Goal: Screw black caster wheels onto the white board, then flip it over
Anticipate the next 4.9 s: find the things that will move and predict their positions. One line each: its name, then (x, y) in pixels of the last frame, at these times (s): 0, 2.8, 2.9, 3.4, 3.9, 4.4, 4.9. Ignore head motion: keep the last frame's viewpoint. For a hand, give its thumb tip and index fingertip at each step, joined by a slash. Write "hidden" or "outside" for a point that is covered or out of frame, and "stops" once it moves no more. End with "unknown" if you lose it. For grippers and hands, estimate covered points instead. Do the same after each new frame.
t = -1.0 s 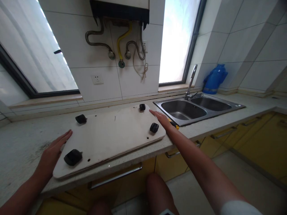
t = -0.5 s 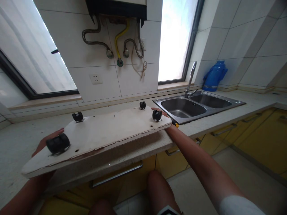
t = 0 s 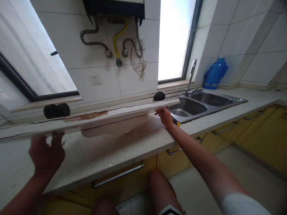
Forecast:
white board with black caster wheels: (101, 119) (117, 125) (119, 125) (121, 119) (124, 116) (124, 118) (126, 120)
yellow and black screwdriver: (176, 122) (176, 122) (176, 122) (176, 122) (171, 118) (172, 116) (171, 115)
left hand: (62, 134)/(54, 132) (75, 132)/(76, 128) (81, 128)/(83, 124) (90, 127)/(91, 122) (151, 129)/(149, 120) (132, 133)/(137, 124) (120, 140)/(130, 132)
right hand: (156, 110)/(157, 111) (153, 111)/(151, 111) (153, 110)/(151, 112) (152, 118)/(147, 117) (164, 120)/(165, 118) (166, 118)/(168, 115) (165, 116)/(167, 114)

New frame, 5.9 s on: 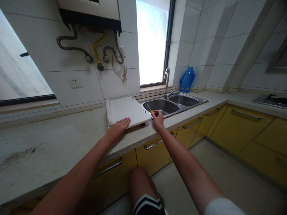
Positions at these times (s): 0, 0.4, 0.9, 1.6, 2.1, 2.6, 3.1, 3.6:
white board with black caster wheels: (126, 112) (121, 113) (104, 119) stops
yellow and black screwdriver: (150, 115) (151, 115) (146, 116) (142, 113) stops
left hand: (122, 125)/(131, 121) (115, 128)/(125, 122) (88, 139)/(103, 130) (93, 139)/(102, 128) (87, 143)/(71, 126) (81, 143)/(79, 131) stops

